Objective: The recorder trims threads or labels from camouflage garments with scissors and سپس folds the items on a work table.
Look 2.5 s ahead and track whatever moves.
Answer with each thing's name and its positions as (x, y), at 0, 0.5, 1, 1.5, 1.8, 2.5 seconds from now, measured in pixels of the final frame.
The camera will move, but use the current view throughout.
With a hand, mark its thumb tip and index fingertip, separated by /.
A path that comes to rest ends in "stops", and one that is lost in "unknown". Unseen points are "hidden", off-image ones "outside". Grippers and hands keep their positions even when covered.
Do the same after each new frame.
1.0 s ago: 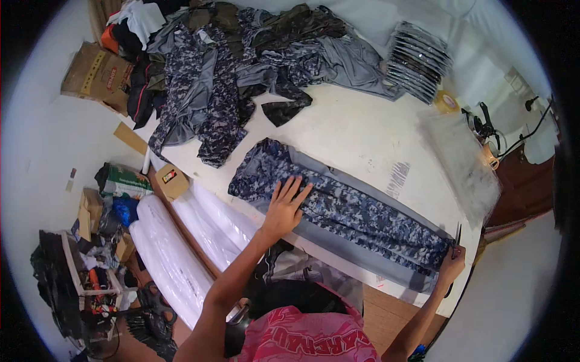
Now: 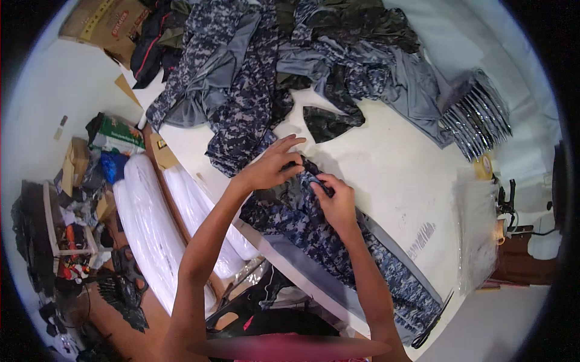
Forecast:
blue camouflage garment with grey panels: (324, 244) (321, 240) (328, 234) (337, 248) (342, 249) (342, 249)
left hand: (299, 172)/(299, 167) (295, 170)/(313, 164) (291, 176)/(313, 172) (329, 211)/(341, 194) (337, 234)/(346, 211) (336, 217)/(342, 192)
right hand: (311, 189)/(319, 177) (314, 191)/(318, 183) (337, 203)/(345, 187) (352, 239)/(359, 221) (368, 267)/(381, 251) (376, 262)/(397, 247)

